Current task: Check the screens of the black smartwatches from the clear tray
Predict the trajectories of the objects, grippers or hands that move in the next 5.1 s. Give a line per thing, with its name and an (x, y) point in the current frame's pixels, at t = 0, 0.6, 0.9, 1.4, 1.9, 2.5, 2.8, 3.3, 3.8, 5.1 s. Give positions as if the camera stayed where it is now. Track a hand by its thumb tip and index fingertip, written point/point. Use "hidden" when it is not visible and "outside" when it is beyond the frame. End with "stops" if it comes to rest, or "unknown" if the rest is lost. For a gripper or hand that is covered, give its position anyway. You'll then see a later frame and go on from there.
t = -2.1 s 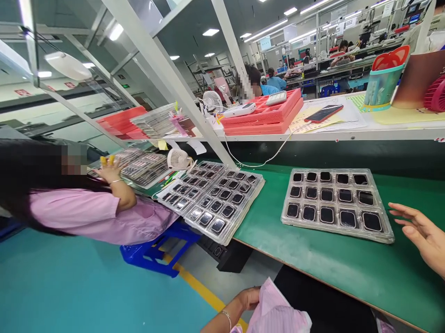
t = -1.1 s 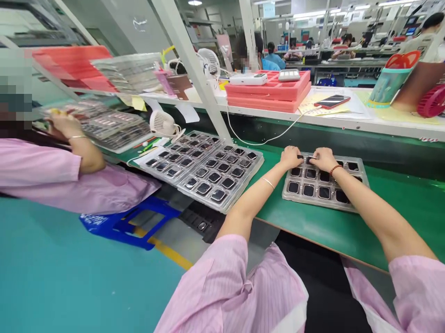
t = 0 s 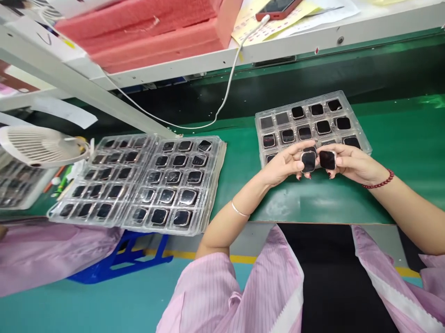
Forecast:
black smartwatch with rose-gold case: (308, 161) (301, 154) (303, 162) (305, 161) (302, 162) (303, 161) (303, 161) (302, 161) (301, 159) (300, 154)
left hand: (307, 165)/(316, 144) (306, 162)/(307, 145) (307, 156)/(310, 153) (312, 162)/(311, 156) (309, 161)/(309, 156) (308, 162)/(308, 155) (307, 162)/(308, 155) (309, 159)/(308, 156) (310, 161)/(307, 154) (306, 157)/(306, 148)
right hand: (330, 163)/(317, 153) (322, 160)/(316, 145) stops

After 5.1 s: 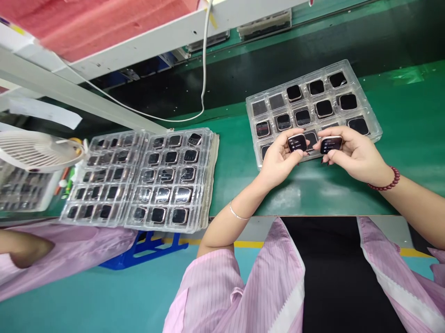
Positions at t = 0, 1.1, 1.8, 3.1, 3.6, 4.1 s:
left hand: (303, 146)/(305, 135) (307, 148)/(307, 144) (308, 153)/(306, 140) (306, 156)/(304, 135) (305, 156)/(304, 136) (309, 154)/(305, 139)

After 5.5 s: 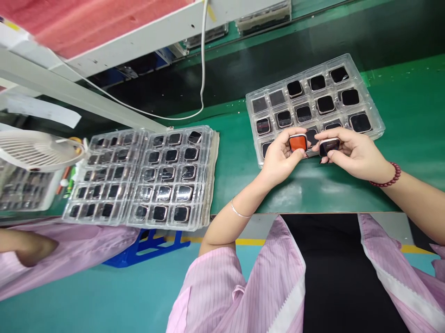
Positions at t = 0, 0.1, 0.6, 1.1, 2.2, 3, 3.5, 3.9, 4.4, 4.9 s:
black smartwatch with rose-gold case: (329, 147) (328, 149) (328, 149) (334, 153) (333, 147) (330, 146) (335, 149) (338, 151) (334, 148) (333, 147)
left hand: (308, 150)/(305, 132) (309, 150)/(305, 132) (311, 150)/(306, 139) (308, 143)/(307, 144) (310, 151)/(309, 134) (307, 153)/(308, 132) (306, 148)/(307, 127) (304, 145)/(311, 133) stops
right hand: (323, 157)/(312, 141) (323, 158)/(312, 142) (322, 157)/(311, 144) (321, 156)/(318, 156) (322, 162)/(316, 147) (325, 159)/(314, 143) (324, 160)/(318, 150) (326, 160)/(324, 155) (324, 161)/(318, 146) (323, 161)/(317, 145)

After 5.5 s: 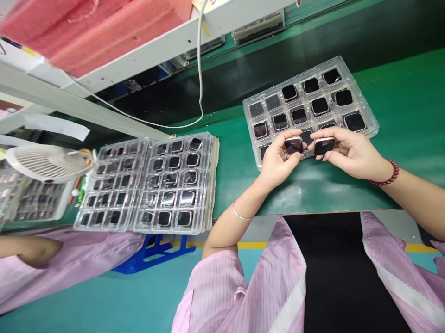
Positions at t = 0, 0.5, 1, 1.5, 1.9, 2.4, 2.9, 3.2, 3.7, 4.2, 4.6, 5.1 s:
black smartwatch with rose-gold case: (293, 145) (290, 137) (284, 130) (298, 144) stops
black smartwatch with rose-gold case: (324, 146) (329, 137) (342, 122) (332, 139) (328, 145) (327, 148) (327, 148) (328, 149) (325, 148) (324, 151) stops
left hand: (305, 152)/(302, 132) (298, 148)/(295, 122) (274, 123)/(301, 132) (303, 151)/(301, 128) (304, 150)/(302, 126) (303, 152)/(304, 133) (303, 152)/(304, 134) (303, 152)/(304, 134) (303, 151)/(304, 135) (305, 151)/(304, 137) (302, 153)/(303, 137) (302, 153)/(304, 137)
right hand: (319, 160)/(308, 141) (323, 150)/(315, 125) (354, 106)/(321, 136) (318, 155)/(316, 135) (318, 159)/(313, 141) (318, 161)/(312, 145) (319, 160)/(310, 147) (318, 158)/(311, 147) (319, 160)/(309, 148) (319, 161)/(307, 149) stops

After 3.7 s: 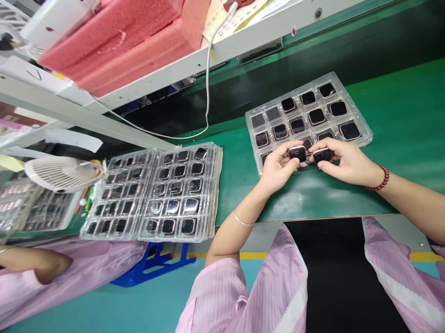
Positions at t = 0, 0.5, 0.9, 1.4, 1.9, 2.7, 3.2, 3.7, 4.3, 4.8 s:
black smartwatch with rose-gold case: (298, 154) (297, 155) (297, 155) (297, 154) (297, 155) (286, 147) (302, 196) (339, 309) (287, 179) (306, 146)
black smartwatch with rose-gold case: (323, 155) (321, 159) (322, 158) (323, 159) (322, 158) (321, 160) (323, 159) (324, 182) (412, 315) (331, 139)
left hand: (302, 159)/(302, 143) (303, 159)/(303, 146) (301, 160)/(302, 146) (301, 161)/(302, 146) (300, 161)/(302, 144) (294, 162)/(287, 137) unknown
right hand: (317, 167)/(308, 156) (318, 167)/(306, 157) (315, 165)/(306, 157) (316, 165)/(307, 159) (318, 170)/(308, 159) (319, 168)/(307, 161) (316, 167)/(305, 157) (326, 186)/(315, 174) unknown

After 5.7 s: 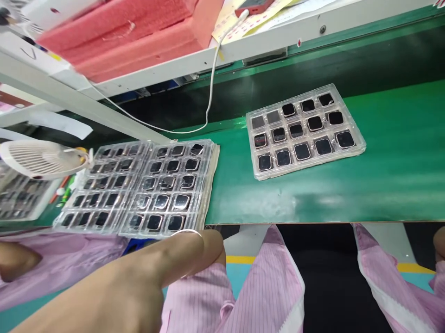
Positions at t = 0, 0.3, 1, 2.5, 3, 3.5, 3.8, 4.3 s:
black smartwatch with rose-gold case: hidden hidden (294, 155) (303, 145) (298, 158) (297, 151) (293, 153) (255, 118)
black smartwatch with rose-gold case: hidden hidden (326, 153) hidden (324, 153) (323, 148) (324, 152) (277, 108)

